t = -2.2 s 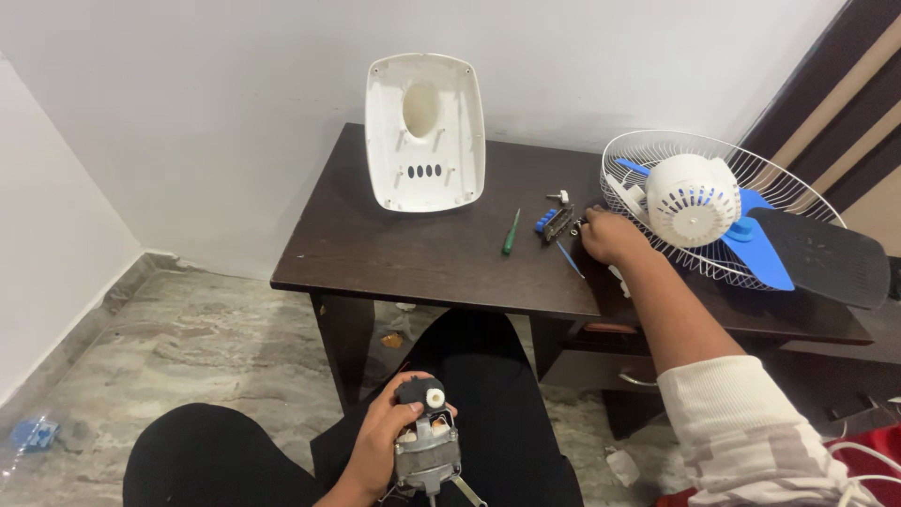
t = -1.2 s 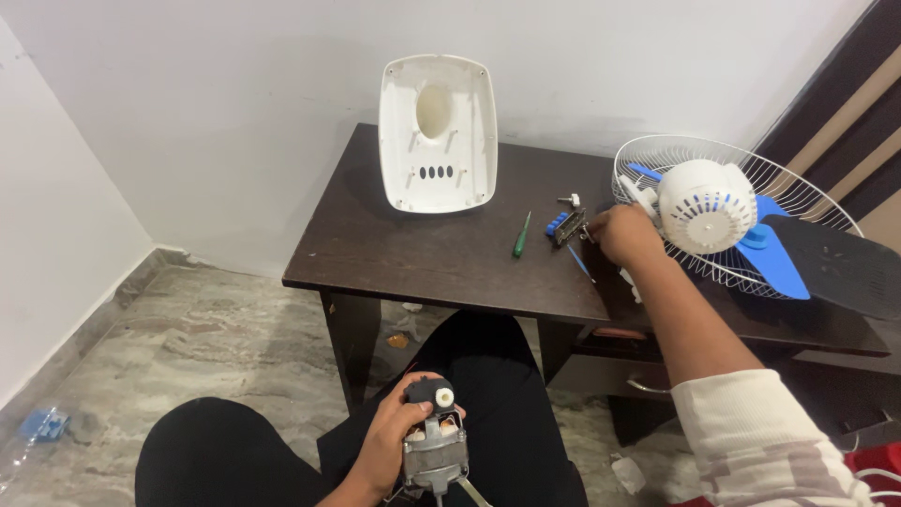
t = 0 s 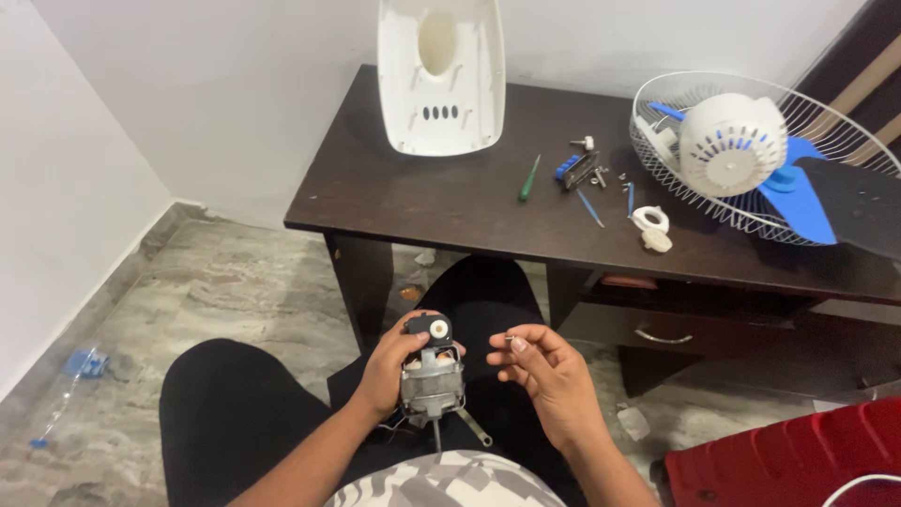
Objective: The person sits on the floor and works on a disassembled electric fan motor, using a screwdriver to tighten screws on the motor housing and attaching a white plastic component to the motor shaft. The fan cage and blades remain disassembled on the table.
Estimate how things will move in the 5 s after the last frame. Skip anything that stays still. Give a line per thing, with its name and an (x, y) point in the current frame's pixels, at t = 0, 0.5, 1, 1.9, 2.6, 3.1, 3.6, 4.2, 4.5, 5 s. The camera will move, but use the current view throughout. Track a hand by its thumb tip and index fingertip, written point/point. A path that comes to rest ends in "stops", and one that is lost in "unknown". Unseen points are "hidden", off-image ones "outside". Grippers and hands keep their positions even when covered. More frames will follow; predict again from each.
small metal screw: hidden hidden hidden hidden hidden (601, 164) (604, 163) (467, 338) (461, 348) (456, 348)
right hand: (518, 340)/(508, 336) (602, 206)/(605, 198) (684, 184)/(687, 173) (624, 169)/(618, 171) (617, 172)/(609, 169) (613, 161)/(609, 168) (613, 167)/(612, 167) (479, 342)/(480, 338) (468, 350)/(468, 352) (460, 348)/(465, 344)

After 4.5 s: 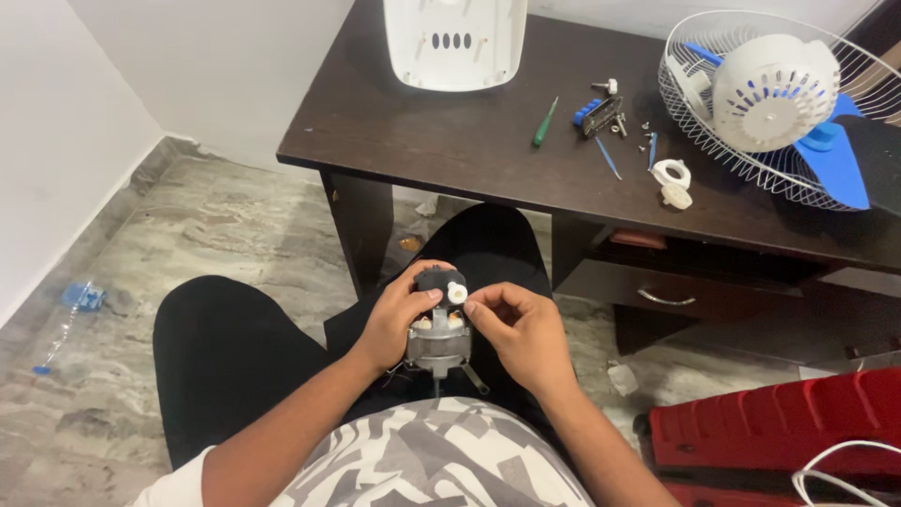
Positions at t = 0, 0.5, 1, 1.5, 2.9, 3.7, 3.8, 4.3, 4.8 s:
metal fan motor with black gearbox: (439, 334) (437, 336) (435, 332) (435, 331) (435, 334) (433, 325) (433, 325) (424, 317) (422, 318)
green screwdriver: (545, 124) (545, 124) (545, 124) (545, 124) (545, 124) (541, 169) (543, 178) (490, 298) (453, 259)
left hand: (433, 294)/(452, 278) (430, 296)/(450, 281) (428, 291)/(448, 279) (428, 289)/(448, 279) (427, 291)/(451, 282) (423, 283)/(444, 276) (423, 282)/(445, 276) (415, 279)/(430, 279) (415, 281)/(427, 286)
right hand: (471, 308)/(471, 310) (463, 305)/(468, 302) (459, 308)/(465, 298) (458, 306)/(468, 298) (520, 226)/(525, 223) (553, 223)/(537, 192) (557, 223)/(541, 200) (493, 303)/(511, 273) (454, 254)/(461, 220)

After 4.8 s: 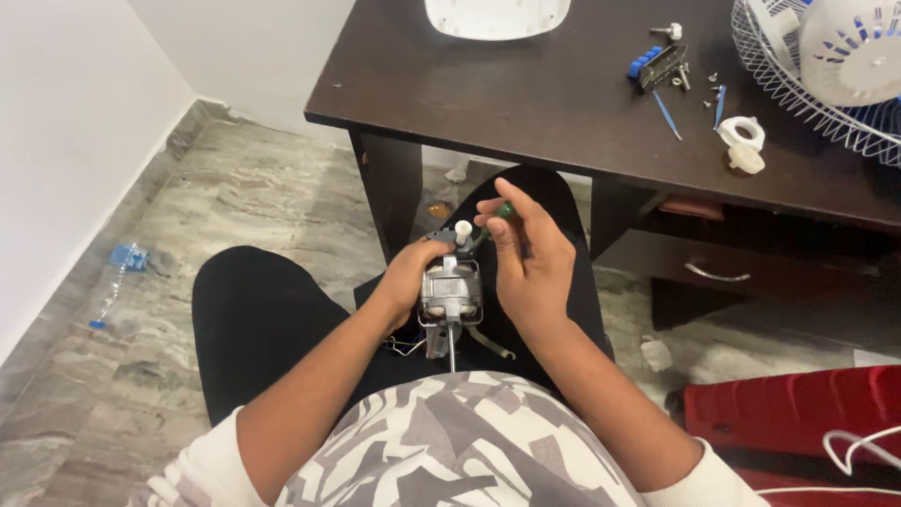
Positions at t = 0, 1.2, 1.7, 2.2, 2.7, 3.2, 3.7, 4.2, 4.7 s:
metal fan motor with black gearbox: (450, 286) (453, 287) (463, 298) (501, 313) (511, 326) (508, 328) (500, 320) (505, 330) (496, 323)
green screwdriver: (490, 225) (505, 238) (527, 271) (584, 326) (601, 341) (580, 332) (581, 333) (583, 343) (589, 351)
left hand: (444, 248)/(456, 254) (451, 246)/(462, 250) (462, 250)/(471, 248) (532, 269)/(517, 249) (543, 290)/(530, 272) (539, 293)/(526, 281) (532, 279)/(523, 265) (534, 302)/(524, 276) (523, 290)/(516, 273)
right hand: (491, 221)/(500, 183) (510, 231)/(517, 198) (532, 275)/(546, 253) (574, 347)/(588, 321) (592, 340)/(600, 332) (589, 332)/(578, 340) (570, 348)/(583, 333) (573, 342)/(573, 343) (571, 357)/(580, 341)

